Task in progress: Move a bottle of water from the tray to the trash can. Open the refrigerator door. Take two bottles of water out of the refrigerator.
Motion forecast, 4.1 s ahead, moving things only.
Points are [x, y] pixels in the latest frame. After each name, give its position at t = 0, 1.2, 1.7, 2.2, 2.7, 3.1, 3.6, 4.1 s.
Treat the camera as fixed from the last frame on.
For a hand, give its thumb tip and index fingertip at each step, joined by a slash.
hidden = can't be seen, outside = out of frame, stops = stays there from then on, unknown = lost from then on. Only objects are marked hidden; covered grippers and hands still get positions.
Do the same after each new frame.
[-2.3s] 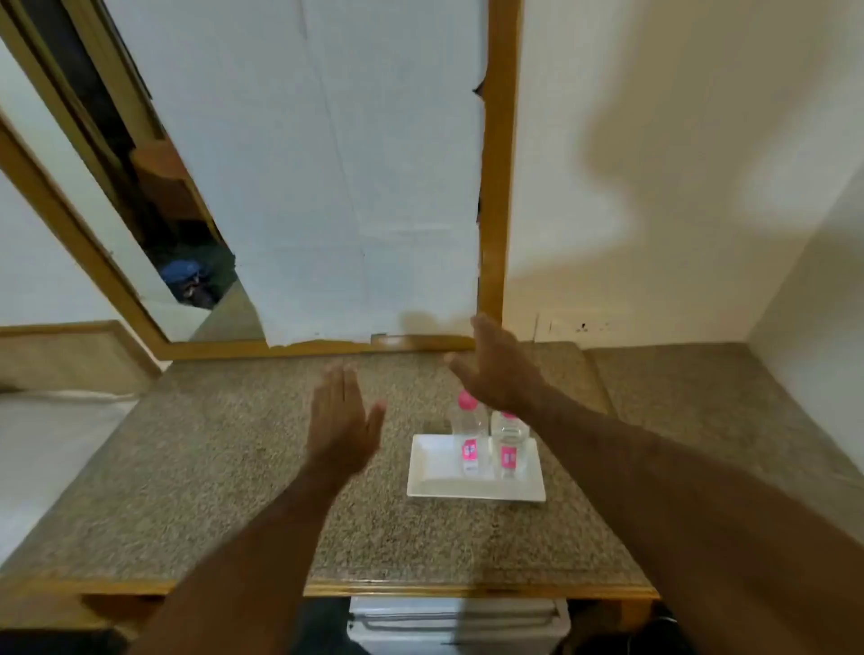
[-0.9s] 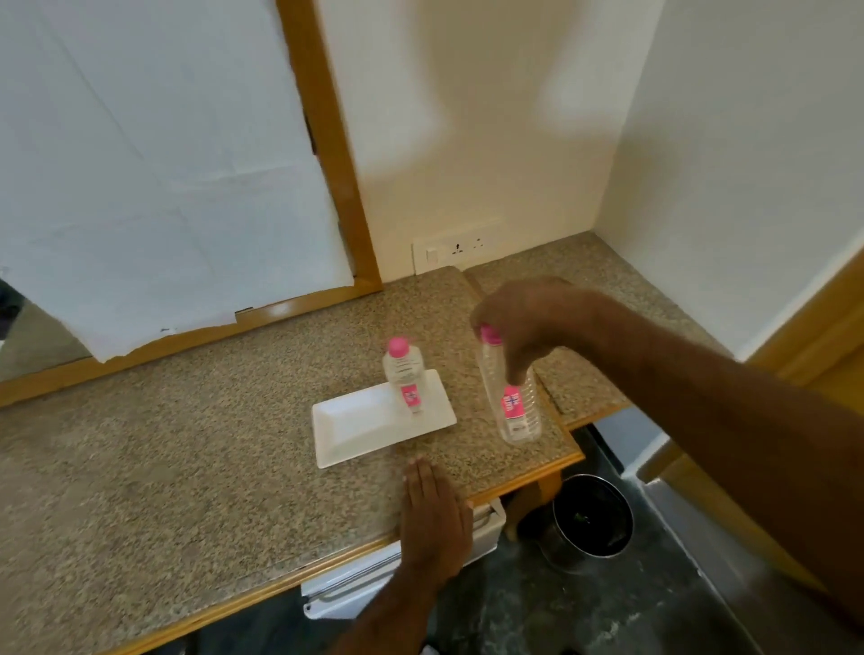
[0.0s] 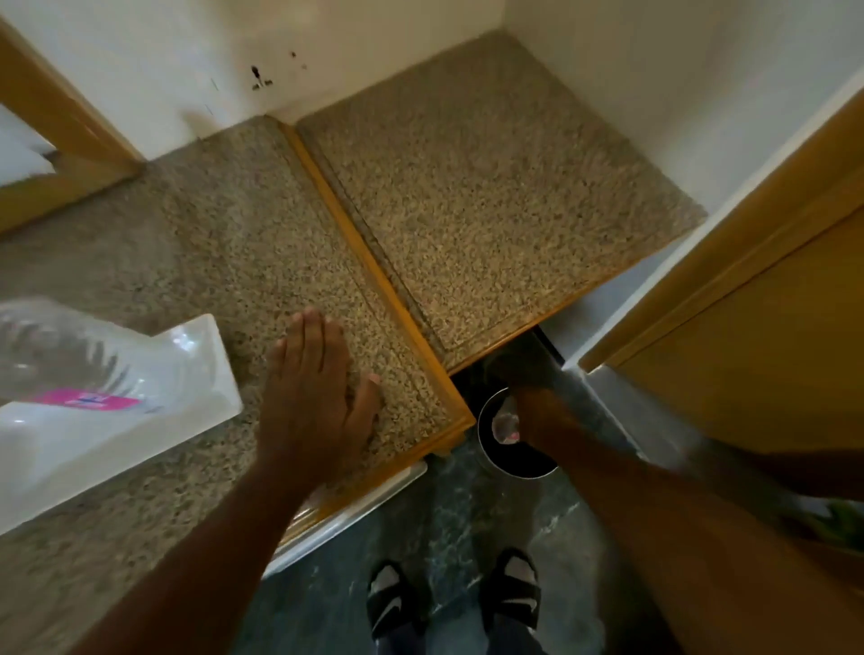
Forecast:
white mini refrigerator door: [354, 517] [354, 517] [309, 531] [325, 521] [333, 533] [356, 569] [408, 607] [438, 603]
left hand: [369, 375]/[332, 323] [228, 579]/[223, 526] [211, 629]/[193, 590] [218, 617]/[212, 586] outside/[228, 627] outside outside/[293, 639] [353, 577]/[350, 556]
right hand: [518, 413]/[516, 400] [328, 572]/[331, 543] [278, 574]/[285, 540] [279, 572]/[285, 539] [300, 601]/[301, 566] [312, 636]/[326, 603] [365, 614]/[373, 598] [405, 609]/[407, 600]

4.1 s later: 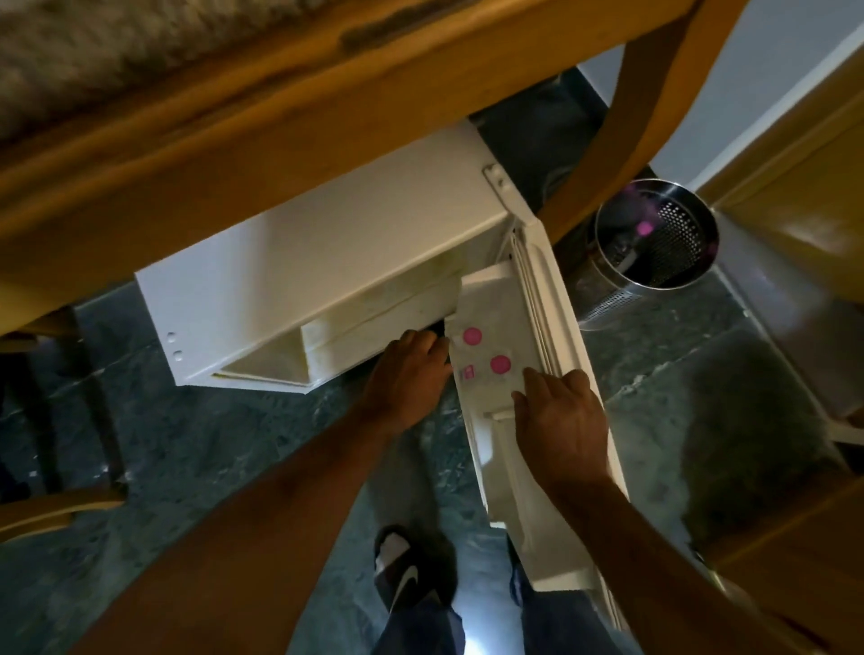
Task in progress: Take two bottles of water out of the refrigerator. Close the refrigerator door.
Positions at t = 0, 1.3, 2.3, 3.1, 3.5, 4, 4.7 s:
white mini refrigerator door: [547, 419] [560, 420] [560, 420] [531, 429] [435, 393] [387, 347] [376, 334]
clear water bottle with pink cap: [470, 346] [476, 357] [395, 431] [344, 540] [174, 585] [89, 576] [164, 510]
clear water bottle with pink cap: [497, 373] [505, 376] [563, 292] [616, 492] [488, 493] [404, 434] [407, 431]
left hand: [445, 371]/[438, 349] [475, 355]/[482, 334] [398, 425]/[370, 432] [349, 526]/[318, 540] [189, 559]/[145, 581] [113, 546]/[68, 554] [193, 470]/[152, 473]
right hand: [530, 401]/[534, 389] [491, 361]/[495, 354] [597, 284]/[578, 252] [578, 452]/[540, 385] [452, 436]/[433, 363] [389, 398]/[371, 320] [392, 397]/[353, 329]

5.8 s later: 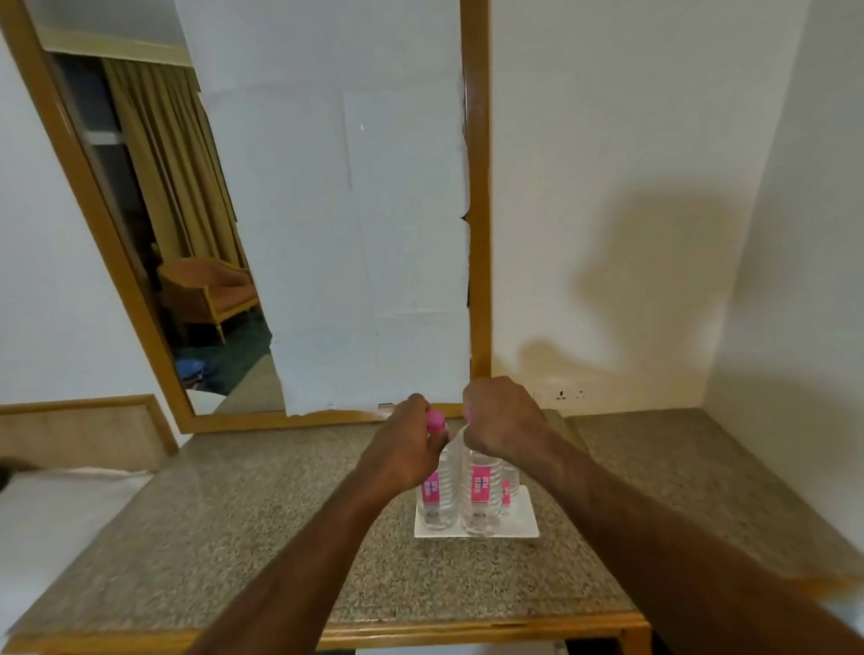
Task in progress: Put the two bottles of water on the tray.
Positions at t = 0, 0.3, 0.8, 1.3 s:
clear water bottle with pink cap: [435, 475] [427, 450] [433, 464] [440, 469]
clear water bottle with pink cap: [481, 479] [462, 453] [463, 460] [468, 469]
left hand: [451, 426]/[434, 418] [442, 415]/[431, 412] [444, 441]/[436, 434] [450, 449]/[441, 439]
right hand: [471, 431]/[471, 420] [457, 416]/[459, 410] [457, 432]/[457, 422] [466, 442]/[462, 435]

